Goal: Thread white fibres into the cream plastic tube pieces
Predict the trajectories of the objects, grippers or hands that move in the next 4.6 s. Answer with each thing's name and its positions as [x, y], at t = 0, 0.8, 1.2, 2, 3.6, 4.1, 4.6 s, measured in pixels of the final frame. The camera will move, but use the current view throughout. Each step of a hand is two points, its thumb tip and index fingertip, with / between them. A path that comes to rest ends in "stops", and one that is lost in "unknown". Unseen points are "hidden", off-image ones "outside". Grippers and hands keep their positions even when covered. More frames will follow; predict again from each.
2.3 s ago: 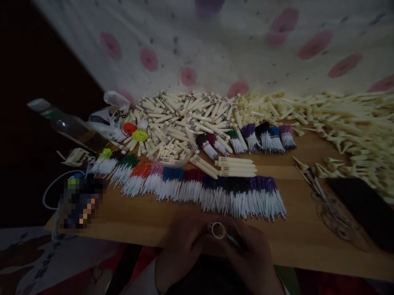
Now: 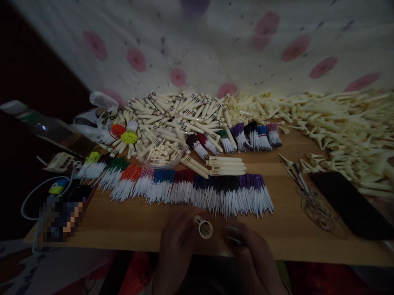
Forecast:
cream plastic tube: [204, 228] [200, 226] [202, 226] [202, 224] [216, 224] [219, 223] [213, 216]
thin teal-handled pick tool: [234, 239] [216, 238] [217, 237] [215, 234] [240, 218] [245, 213] [249, 209]
left hand: [199, 221]/[204, 213] [197, 219]/[203, 210] [198, 217]/[204, 209] [197, 216]/[206, 210] [215, 220]/[216, 217] [222, 221]/[226, 220] [215, 213]/[217, 209]
right hand: [238, 250]/[215, 222] [223, 238]/[220, 254] [228, 237]/[217, 246] [223, 236]/[209, 236] [247, 225]/[226, 215] unknown

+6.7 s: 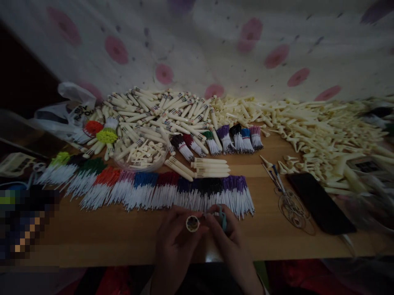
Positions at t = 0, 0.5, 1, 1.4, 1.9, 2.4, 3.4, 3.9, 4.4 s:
cream plastic tube: [193, 223] [193, 240] [199, 245] [207, 240] [215, 229] [216, 231] [215, 229] [214, 226] [210, 225]
thin teal-handled pick tool: [223, 220] [214, 225] hidden hidden hidden hidden hidden hidden hidden
left hand: [203, 222]/[203, 218] [208, 238]/[206, 231] [195, 261]/[190, 225] [106, 213]/[107, 217] [127, 187]/[130, 185] [123, 182]/[124, 183] [106, 185]/[106, 185] [104, 182]/[104, 185] [101, 180]/[100, 173]
right hand: [207, 212]/[207, 217] [201, 217]/[196, 229] [199, 217]/[194, 233] [200, 214]/[198, 228] [209, 208]/[206, 225] [213, 208]/[207, 221] [210, 207]/[204, 221] stops

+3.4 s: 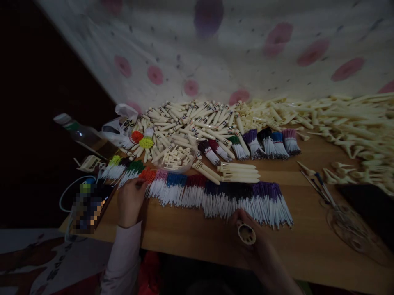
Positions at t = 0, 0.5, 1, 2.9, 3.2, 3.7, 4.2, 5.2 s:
cream plastic tube: [246, 234] [245, 230] [241, 228] [233, 235] [234, 231] [233, 229] [211, 209] [218, 235]
orange-tipped white fibre: hidden hidden [141, 182] hidden [227, 228] [228, 230] hidden hidden
left hand: [145, 183]/[145, 183] [144, 180]/[144, 183] [142, 178]/[141, 173] [216, 239]/[225, 240] [218, 230]/[226, 230] [238, 241]/[221, 212] [210, 215]/[214, 209] [213, 232]/[224, 222]
right hand: [240, 210]/[234, 225] [238, 209]/[233, 224] [239, 210]/[234, 226] [242, 211]/[234, 223] [243, 212]/[236, 221] [240, 209]/[232, 222] [249, 234]/[239, 227] [240, 260]/[216, 248]

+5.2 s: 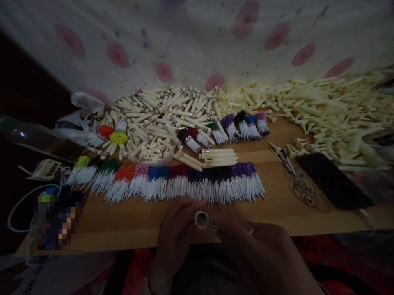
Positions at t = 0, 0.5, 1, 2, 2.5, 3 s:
cream plastic tube: [201, 219] [201, 216] [204, 219] [207, 217] [207, 216] [206, 212]
thin teal-handled pick tool: [214, 227] [218, 228] [219, 229] [220, 223] [221, 223] [229, 220]
left hand: [197, 217]/[207, 205] [196, 215]/[207, 205] [199, 221]/[212, 206] [205, 218]/[215, 207] [205, 218]/[215, 207] [202, 216]/[213, 205]
right hand: [223, 236]/[201, 231] [226, 237]/[208, 235] [231, 242]/[201, 224] [240, 234]/[209, 217] [242, 238]/[210, 217] [240, 222]/[222, 219]

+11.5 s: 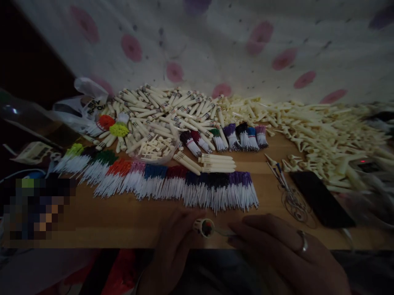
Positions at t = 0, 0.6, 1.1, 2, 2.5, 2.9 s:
cream plastic tube: [204, 227] [203, 240] [200, 239] [198, 232] stops
thin teal-handled pick tool: [223, 233] [221, 243] [223, 242] [216, 233] stops
left hand: [194, 229]/[206, 215] [197, 237]/[209, 229] [197, 235]/[208, 229] [203, 232]/[205, 224] [200, 231]/[203, 222] [197, 232]/[204, 226]
right hand: [246, 232]/[224, 231] [238, 244]/[226, 248] [242, 237]/[230, 254] [237, 234]/[218, 248] [240, 238]/[218, 248] [233, 233]/[216, 241]

